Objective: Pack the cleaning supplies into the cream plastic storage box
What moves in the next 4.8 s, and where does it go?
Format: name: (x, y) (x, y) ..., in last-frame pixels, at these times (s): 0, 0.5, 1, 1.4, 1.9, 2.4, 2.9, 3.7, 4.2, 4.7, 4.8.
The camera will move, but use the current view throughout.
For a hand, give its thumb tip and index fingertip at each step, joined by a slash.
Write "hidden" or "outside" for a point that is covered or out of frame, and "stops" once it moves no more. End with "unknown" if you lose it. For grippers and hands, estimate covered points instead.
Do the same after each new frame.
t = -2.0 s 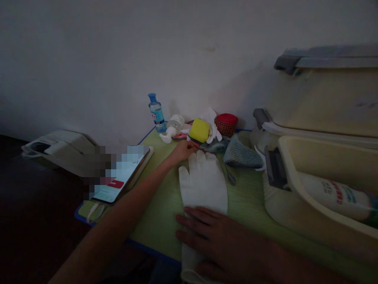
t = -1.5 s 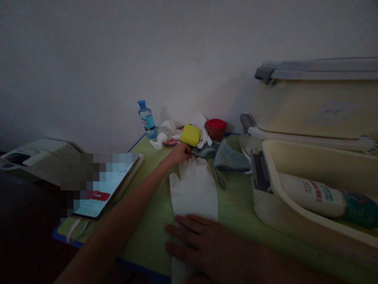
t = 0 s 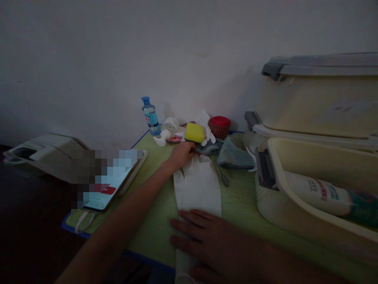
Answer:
gray-blue cleaning cloth: (232, 155) (232, 155) (230, 152) (235, 147) (235, 144) (232, 142) stops
small wire-handled brush: (224, 178) (224, 178) (219, 167) (225, 162) (232, 156) stops
left hand: (191, 152)/(194, 152) (195, 154)/(198, 157) (206, 147)/(215, 142) (227, 150)/(233, 143) (221, 149)/(227, 145) (201, 151)/(206, 153) (205, 157)/(206, 157) (200, 155)/(201, 155) (204, 153)/(206, 153) (206, 153)/(209, 157) (210, 155)/(210, 158)
right hand: (190, 280)/(170, 242) (190, 279)/(170, 241) (191, 279)/(172, 241) (190, 260)/(174, 240) (190, 260)/(175, 240) (191, 265)/(175, 241) (189, 269)/(173, 240) (191, 273)/(173, 241) stops

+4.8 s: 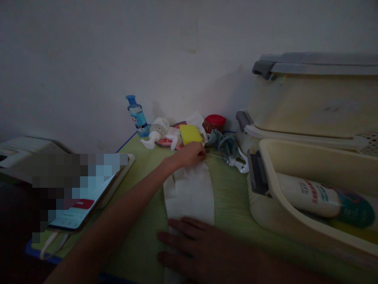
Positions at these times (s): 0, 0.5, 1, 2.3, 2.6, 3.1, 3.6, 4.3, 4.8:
white rubber glove: (190, 204) (190, 204) (190, 204) (191, 204) (190, 204) (191, 218) (190, 219) (191, 219) (189, 212)
left hand: (202, 157)/(202, 160) (200, 161)/(202, 163) (199, 161)/(203, 163) (204, 162)/(203, 162) (203, 162)/(203, 162) (200, 162)/(203, 161) (200, 188)/(200, 169) unknown
right hand: outside/(159, 257) outside/(160, 256) outside/(160, 259) outside/(160, 259) outside/(160, 252) (206, 206)/(191, 200) (205, 202)/(198, 192) (196, 201)/(198, 179) (196, 201)/(200, 178)

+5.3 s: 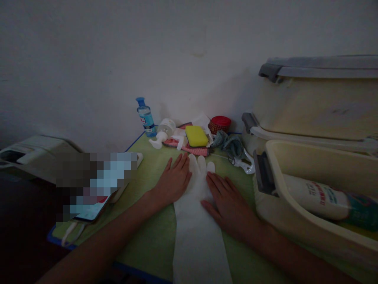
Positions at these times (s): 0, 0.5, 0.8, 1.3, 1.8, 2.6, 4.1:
white rubber glove: (196, 211) (195, 213) (196, 216) stops
left hand: (189, 172)/(189, 160) (197, 180)/(195, 163) (195, 175)/(195, 158) (179, 194)/(181, 178) (177, 182)/(171, 176) (175, 193)/(183, 171) (179, 198)/(186, 197)
right hand: (203, 200)/(205, 178) (202, 200)/(205, 177) (201, 200)/(205, 177) (205, 199)/(201, 184) (190, 224)/(184, 196) (189, 225)/(184, 196) (198, 212)/(195, 214)

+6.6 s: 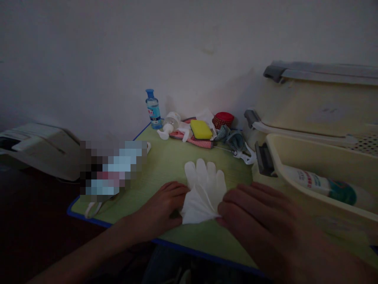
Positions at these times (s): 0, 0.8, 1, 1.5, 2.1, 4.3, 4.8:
white rubber glove: (204, 197) (208, 182) (207, 182) (205, 181) (203, 176) (207, 223) (208, 222)
right hand: (227, 213)/(219, 225) (211, 148)/(211, 149) (208, 148)/(207, 148) (211, 153)/(207, 153) (211, 145)/(210, 148) unknown

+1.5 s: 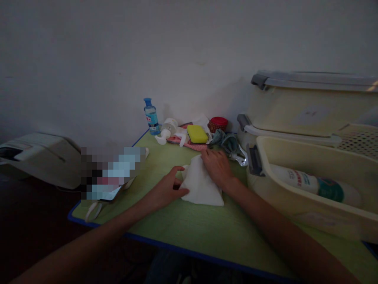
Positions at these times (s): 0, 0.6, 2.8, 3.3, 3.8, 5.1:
white rubber glove: (201, 183) (199, 178) (202, 223) (203, 223) (199, 185) (202, 179)
left hand: (188, 192)/(186, 172) (188, 200)/(186, 174) (165, 238)/(192, 209) (186, 217)/(192, 213) unknown
right hand: (206, 156)/(203, 156) (205, 148)/(204, 152) unknown

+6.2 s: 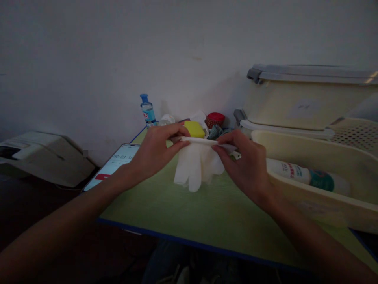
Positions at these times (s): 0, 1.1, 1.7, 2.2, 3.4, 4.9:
white rubber glove: (198, 160) (199, 189) (197, 191) (202, 187) (200, 188) (198, 186)
left hand: (189, 141)/(189, 137) (190, 166)/(189, 162) (201, 173)/(208, 169) (204, 194)/(208, 169) (204, 195)/(209, 170) (177, 189)/(185, 188)
right hand: (218, 143)/(217, 146) (207, 169)/(202, 161) (204, 180)/(201, 185) (206, 204)/(207, 214) (215, 192)/(207, 190) (221, 184)/(211, 187)

